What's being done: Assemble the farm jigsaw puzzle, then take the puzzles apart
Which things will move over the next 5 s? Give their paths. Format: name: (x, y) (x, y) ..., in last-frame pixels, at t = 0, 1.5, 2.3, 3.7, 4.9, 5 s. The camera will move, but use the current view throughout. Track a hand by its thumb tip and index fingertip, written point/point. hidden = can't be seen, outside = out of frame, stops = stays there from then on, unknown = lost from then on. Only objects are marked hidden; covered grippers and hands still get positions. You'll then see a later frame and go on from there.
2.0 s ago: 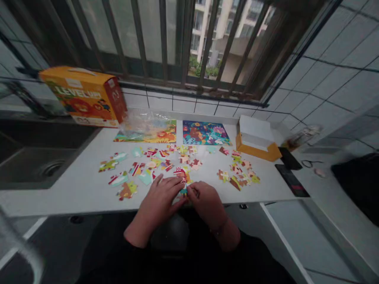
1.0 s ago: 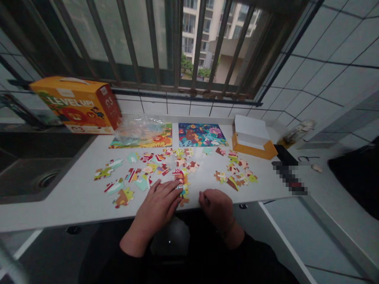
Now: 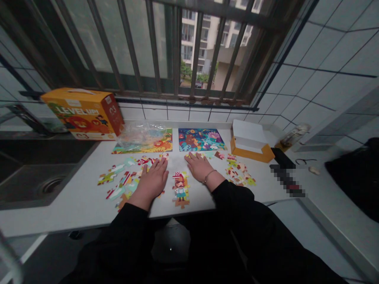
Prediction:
bunch of barn and sky puzzle pieces: (129, 175) (123, 175) (123, 175) (133, 170) (116, 172) (116, 172)
red and blue puzzle piece: hidden (153, 170) (163, 178) (158, 179) stops
red barn window puzzle piece: hidden hidden hidden (137, 160) (166, 163) (167, 163)
left hand: (166, 171)/(169, 161) (161, 179)/(159, 173) (162, 182)/(166, 179) (145, 158)/(138, 159) (167, 155)/(170, 155) (169, 155)/(172, 155)
right hand: (189, 165)/(185, 157) (203, 197)/(202, 202) stops

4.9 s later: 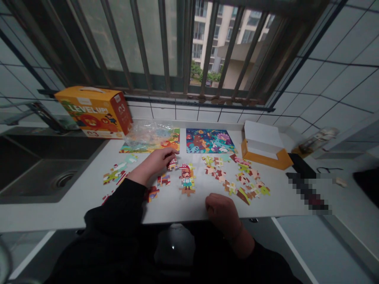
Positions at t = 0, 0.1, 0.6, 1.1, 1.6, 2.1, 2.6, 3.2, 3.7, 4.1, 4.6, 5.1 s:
red barn window puzzle piece: (173, 164) (173, 164) (176, 165) (178, 166) (171, 167) (162, 167) stops
mint puzzle piece with roof edge: hidden hidden hidden hidden hidden hidden hidden (123, 195) (132, 190) (145, 185) (135, 187) (133, 190)
left hand: (174, 156)/(178, 156) (176, 157)/(179, 157) (179, 158)/(181, 159) (179, 160)/(180, 161) (174, 161)/(175, 163) (163, 156)/(165, 156) (122, 196)/(125, 194) (131, 194)/(120, 193) (133, 194)/(128, 187) (142, 182)/(147, 178) (123, 179)/(127, 174) (135, 196)/(131, 189)

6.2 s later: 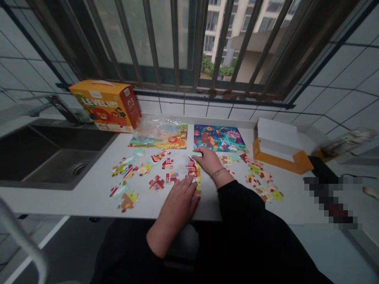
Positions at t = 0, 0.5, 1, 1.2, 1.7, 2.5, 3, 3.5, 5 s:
joined farmer puzzle section: (197, 177) (196, 179) (195, 185) stops
mint puzzle piece with roof edge: (196, 155) (193, 158) (192, 162) (193, 163) (194, 163) stops
left hand: (197, 197)/(199, 184) (197, 197)/(198, 184) (186, 211)/(191, 208) (181, 209)/(184, 206) (170, 203)/(173, 200) (179, 207)/(185, 199) (185, 207)/(185, 192) (141, 181)/(138, 171) (196, 221)/(198, 209)
right hand: (193, 157)/(193, 152) (191, 159)/(190, 157) (192, 160)/(192, 161) (193, 163)/(193, 164) (198, 157)/(198, 159) (198, 155)/(201, 161) (197, 155)/(200, 162) (197, 155)/(200, 162) outside

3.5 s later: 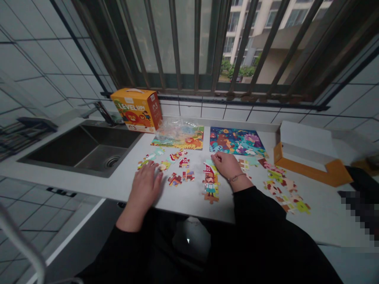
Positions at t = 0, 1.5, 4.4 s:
red and orange gable puzzle piece: hidden (174, 157) (182, 158)
left hand: (161, 175)/(158, 166) (209, 219)/(212, 208) (183, 161)/(181, 155)
right hand: (212, 156)/(215, 163) outside unknown

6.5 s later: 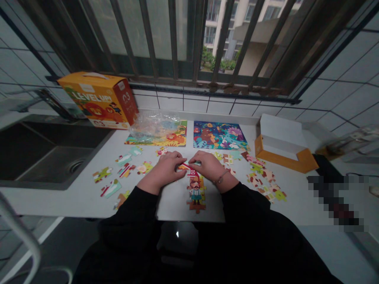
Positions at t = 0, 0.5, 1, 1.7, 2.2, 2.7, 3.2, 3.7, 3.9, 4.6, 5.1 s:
bunch of barn and sky puzzle pieces: (128, 169) (128, 169) (128, 169) (128, 169) (128, 169) (128, 169) (128, 169) (128, 169) (128, 169) (117, 177) (119, 175)
red and brown puzzle piece: (154, 184) (154, 184) (154, 184) (154, 184) (154, 184) (154, 184) (154, 184) (154, 184) (150, 183) (124, 186) (124, 186)
red barn window puzzle piece: (163, 165) (163, 165) (163, 165) (163, 165) (163, 165) (163, 165) (163, 165) (163, 165) (161, 163) (140, 163) (140, 163)
mint puzzle piece with red stripe: (111, 189) (111, 189) (111, 189) (111, 189) (111, 189) (112, 186) (126, 174) (184, 165) (190, 160) (183, 165) (181, 163)
left hand: (186, 171)/(189, 163) (186, 171)/(188, 163) (186, 171)/(187, 163) (186, 171)/(187, 163) (187, 168)/(186, 160) (109, 190)/(110, 185) (132, 177)/(127, 179) (186, 170)/(181, 169) (183, 176)/(181, 163) (183, 179)/(179, 157) (174, 163)/(176, 161)
right hand: (190, 165)/(189, 164) (188, 167)/(188, 164) (189, 167)/(188, 164) (192, 165)/(191, 164) (189, 168)/(189, 164) (190, 168)/(190, 165) (190, 165)/(190, 164) (186, 167)/(184, 161) (192, 157)/(190, 154) (186, 165)/(186, 161) (186, 164)/(186, 160)

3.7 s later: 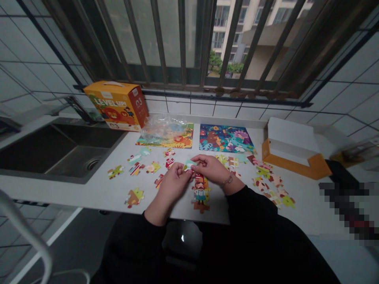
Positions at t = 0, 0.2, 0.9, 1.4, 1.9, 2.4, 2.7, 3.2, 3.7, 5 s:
bunch of barn and sky puzzle pieces: (139, 168) (139, 168) (129, 173) stops
red and brown puzzle piece: (159, 181) (158, 181) (135, 183) stops
red barn window puzzle piece: (169, 163) (168, 163) (149, 162) stops
left hand: (192, 170)/(186, 170) (189, 177)/(187, 164) (188, 179)/(185, 158) (180, 164)/(182, 162) (174, 161)/(179, 161) (183, 169)/(185, 169) (184, 170)/(186, 169) (184, 168)/(185, 167) (183, 169)/(186, 168) (181, 166)/(185, 165)
right hand: (191, 167)/(190, 162) (197, 158)/(196, 156) (192, 166)/(191, 162) (191, 165)/(192, 161) (195, 162)/(194, 162) (196, 162)/(195, 163) (196, 162)/(195, 162) (209, 150)/(209, 152) (201, 162)/(200, 163) (202, 163)/(202, 163)

